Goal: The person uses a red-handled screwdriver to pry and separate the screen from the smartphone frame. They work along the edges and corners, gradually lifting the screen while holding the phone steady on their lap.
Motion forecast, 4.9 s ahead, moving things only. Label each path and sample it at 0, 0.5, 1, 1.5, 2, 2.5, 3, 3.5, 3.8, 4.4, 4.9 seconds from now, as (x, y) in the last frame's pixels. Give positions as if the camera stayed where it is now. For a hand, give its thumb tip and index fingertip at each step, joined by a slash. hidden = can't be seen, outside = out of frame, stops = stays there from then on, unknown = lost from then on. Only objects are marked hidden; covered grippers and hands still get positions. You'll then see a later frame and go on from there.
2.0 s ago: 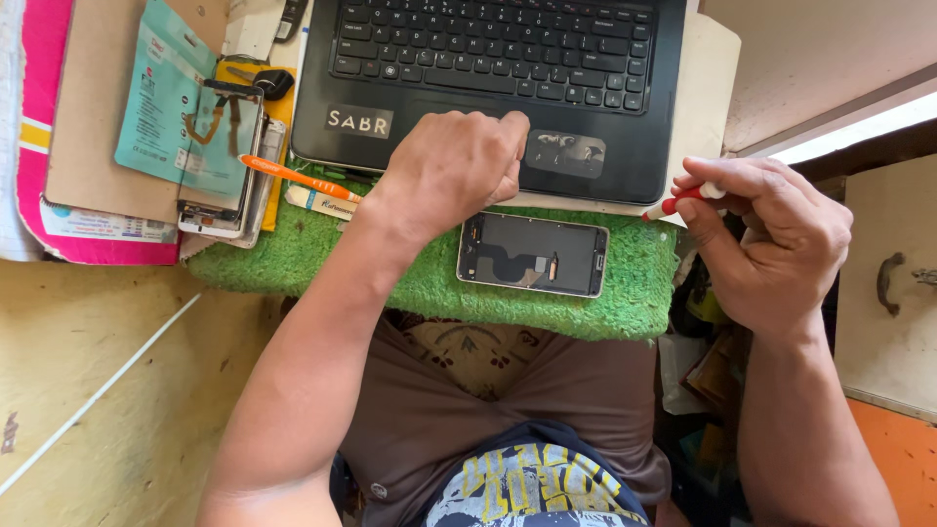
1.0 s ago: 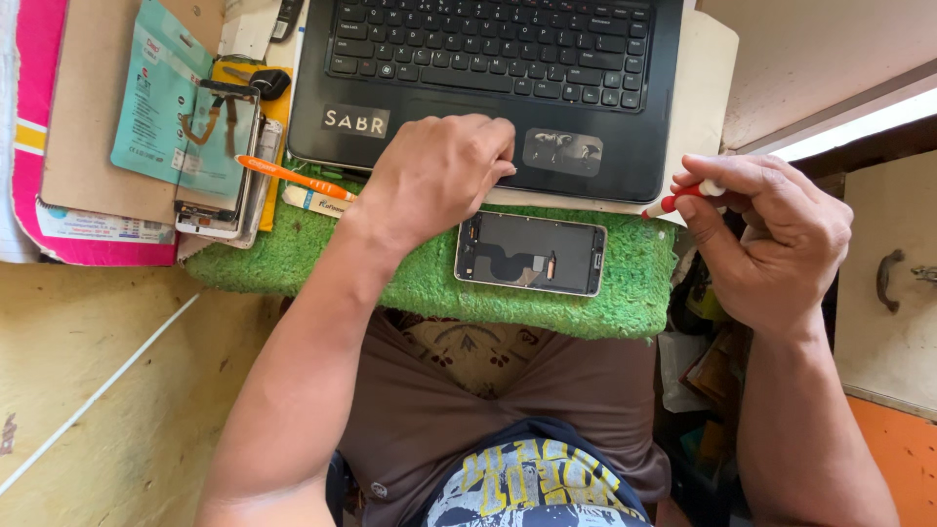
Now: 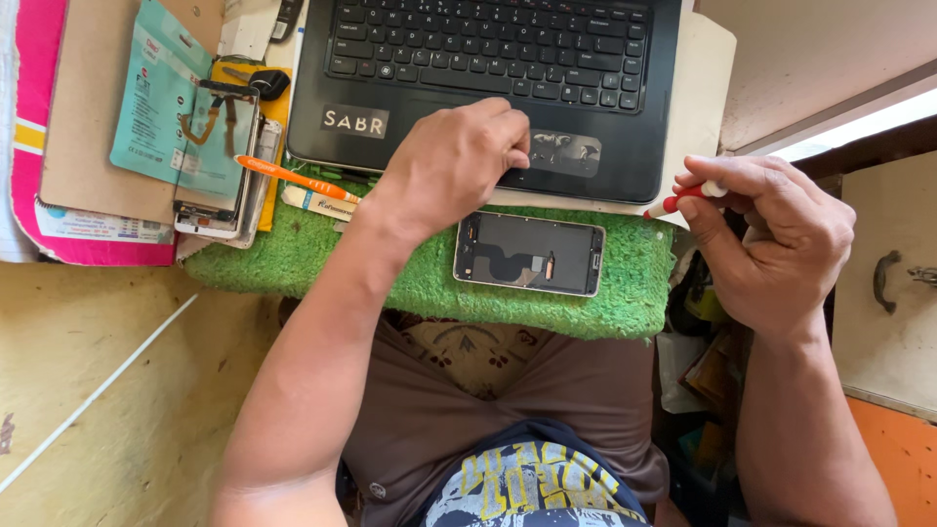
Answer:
red and white screwdriver: (678, 202) (680, 202) (678, 201) (681, 200) (677, 201) (673, 202) (652, 210) (631, 216) (622, 210) (625, 205) (605, 211)
opened smartphone with silver frame: (529, 253) (529, 253) (529, 253) (529, 253) (529, 253) (529, 253) (529, 253) (530, 256) (546, 262) stops
left hand: (526, 159)/(511, 153) (545, 156)/(520, 148) (531, 151)/(511, 148) (581, 231)/(578, 234) (576, 228)/(574, 234) (582, 242)/(578, 246) (571, 241)/(568, 233) (518, 295)/(491, 210) (539, 310)/(509, 223) stops
right hand: (685, 191)/(700, 162) (685, 190)/(702, 158) (682, 188)/(697, 157) (686, 194)/(703, 163) (682, 195)/(697, 166) (675, 192)/(691, 161) (655, 199)/(662, 163) (623, 221)/(634, 181) (614, 211)/(634, 169) (615, 206)/(635, 167) (596, 227)/(604, 183)

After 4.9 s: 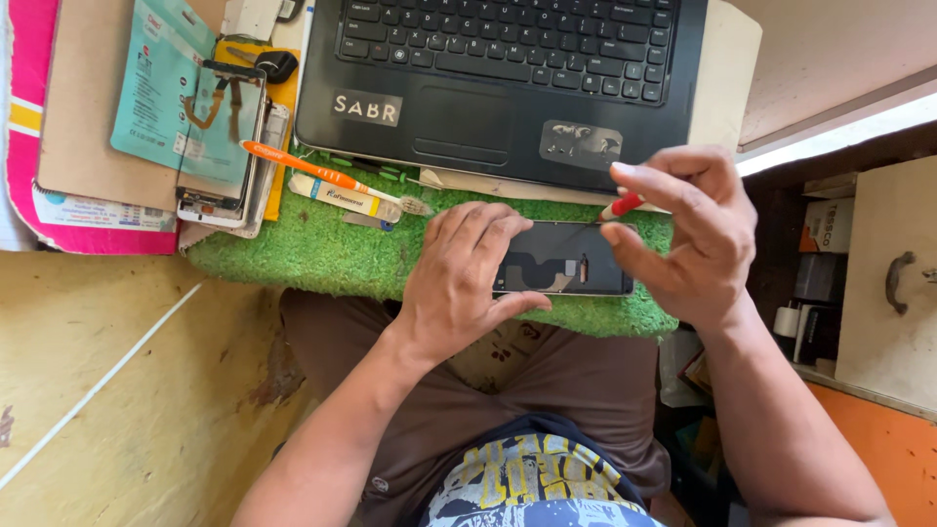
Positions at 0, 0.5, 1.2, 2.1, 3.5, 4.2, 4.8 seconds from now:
red and white screwdriver: (622, 206) (625, 207) (619, 208) (628, 202) (643, 192) (600, 202) (565, 206)
left hand: (549, 305)/(522, 219) (549, 306)/(524, 224) (562, 303)/(570, 230) (561, 302)/(570, 233) (546, 306)/(522, 206) (540, 308)/(510, 208) (542, 307)/(513, 211)
right hand: (611, 223)/(623, 178) (598, 214)/(619, 162) (599, 204)/(607, 163) (605, 201)/(624, 147) (635, 193)/(652, 154) (596, 199)/(611, 159) (550, 219)/(551, 170)

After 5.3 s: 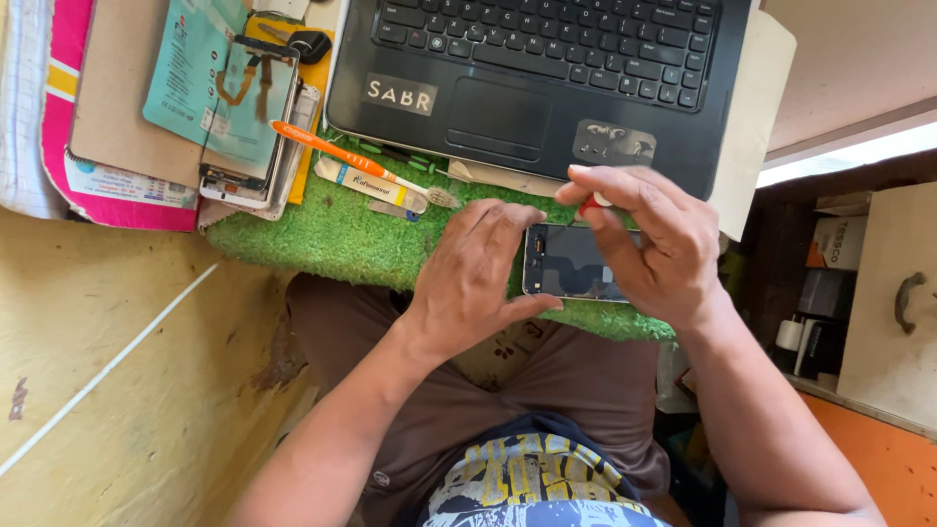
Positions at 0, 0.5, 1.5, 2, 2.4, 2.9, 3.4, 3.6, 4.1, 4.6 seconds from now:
red and white screwdriver: (590, 206) (594, 204) (609, 198) (603, 200) (610, 196) (622, 196) (694, 213) stops
left hand: (559, 306)/(535, 210) (561, 306)/(541, 220) (561, 302)/(558, 235) (552, 247)/(555, 221) (554, 229)/(558, 211) (570, 213)/(567, 213) (558, 214)/(556, 216) (551, 198)/(543, 196) (553, 145)/(551, 141) (551, 136)/(545, 132)
right hand: (590, 208)/(583, 177) (584, 222)/(593, 169) (594, 190)/(604, 145) (615, 204)/(614, 156) (613, 203)/(622, 155) (623, 193)/(637, 152) (698, 201)/(707, 172) (698, 192)/(707, 172) (701, 192)/(710, 172) (695, 198)/(705, 174)

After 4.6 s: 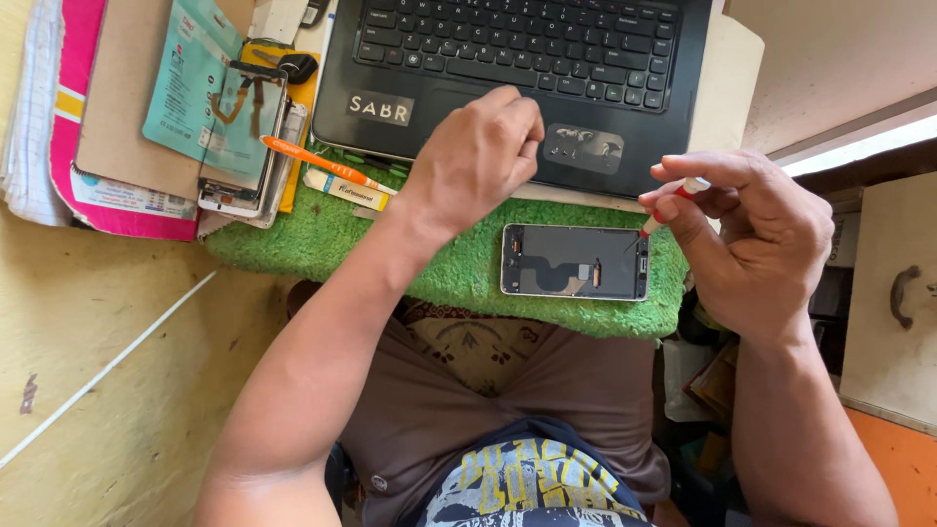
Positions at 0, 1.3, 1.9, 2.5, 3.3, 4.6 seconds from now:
red and white screwdriver: (665, 211) (631, 253) (600, 232) (600, 233) (583, 251) (595, 252)
opened smartphone with silver frame: (575, 262) (587, 258) (589, 266) (586, 267) (581, 271) (588, 276)
left hand: (532, 142)/(525, 139) (559, 301)/(535, 220) (569, 311)/(539, 216) (571, 313)/(541, 218) (569, 311)/(547, 227) (563, 254)/(561, 248)
right hand: (667, 195)/(673, 171) (613, 261)/(656, 208) (584, 236)/(618, 182) (587, 236)/(617, 183) (566, 254)/(576, 218) (586, 258)/(599, 222)

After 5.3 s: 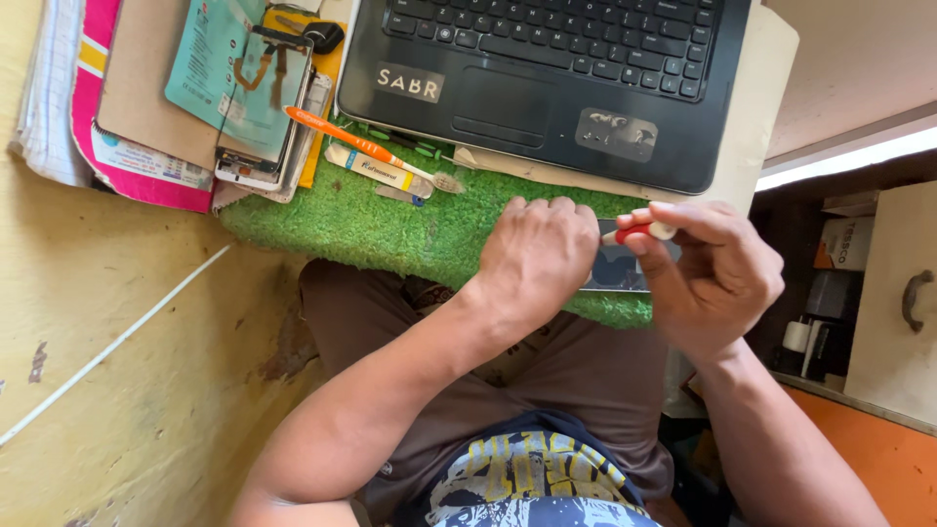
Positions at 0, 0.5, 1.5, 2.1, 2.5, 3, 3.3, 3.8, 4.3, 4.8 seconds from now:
red and white screwdriver: (632, 234) (657, 228) (655, 229) (668, 228) (668, 229) (634, 207) (619, 200) (631, 202) (616, 207) (603, 217)
left hand: (576, 237)/(572, 235) (559, 243)/(554, 240) (556, 255)/(559, 239) (565, 139)/(566, 140) (561, 144)/(561, 141) (577, 301)/(551, 212) stops
right hand: (636, 234)/(657, 210) (669, 222)/(690, 203) (667, 223)/(686, 203) (680, 219)/(701, 202) (682, 221)/(702, 204) (644, 207)/(663, 178) (627, 195)/(646, 171) (636, 193)/(659, 168) (626, 200)/(621, 178) (598, 213)/(602, 180)

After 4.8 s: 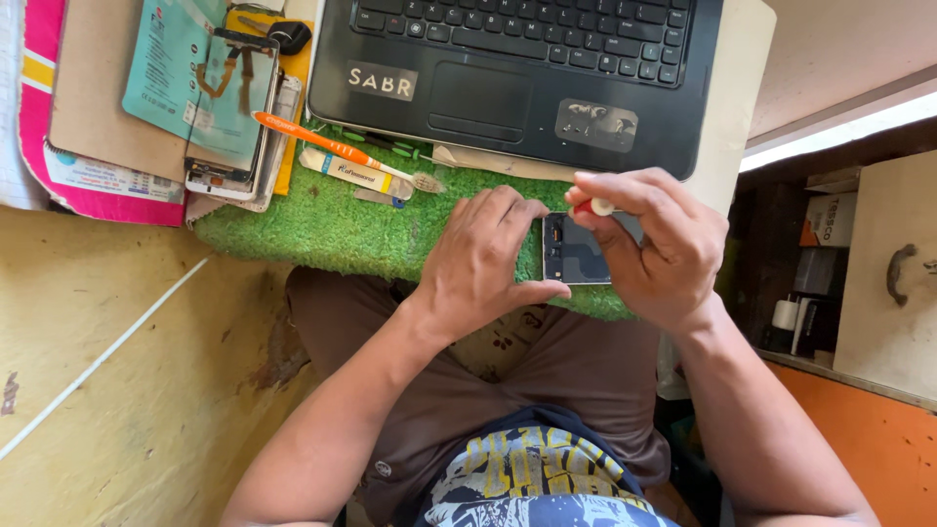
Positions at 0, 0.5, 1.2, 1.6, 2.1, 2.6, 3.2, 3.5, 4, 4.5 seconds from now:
red and white screwdriver: (587, 209) (585, 191) (576, 200) (587, 197) (599, 195) (664, 170) (665, 168) (629, 175) (589, 184) (576, 186)
opened smartphone with silver frame: (591, 253) (590, 252) (589, 255) (612, 249) (612, 249) (612, 249) (612, 249) (612, 249) (597, 249) (586, 250)
left hand: (564, 296)/(541, 207) (561, 293)/(541, 208) (552, 227)/(549, 211) (561, 208)/(558, 195) (554, 214)/(547, 197) (549, 184)/(542, 181) (528, 132)/(527, 128) (522, 181)/(515, 176) (557, 291)/(533, 208) (562, 286)/(537, 206)
right hand: (583, 205)/(584, 173) (560, 192)/(572, 151) (575, 211)/(559, 166) (599, 199)/(582, 170) (603, 195)/(593, 175) (669, 160)/(668, 140) (669, 159)/(675, 129) (630, 174)/(635, 142) (592, 180)/(593, 149) (558, 194)/(568, 151)

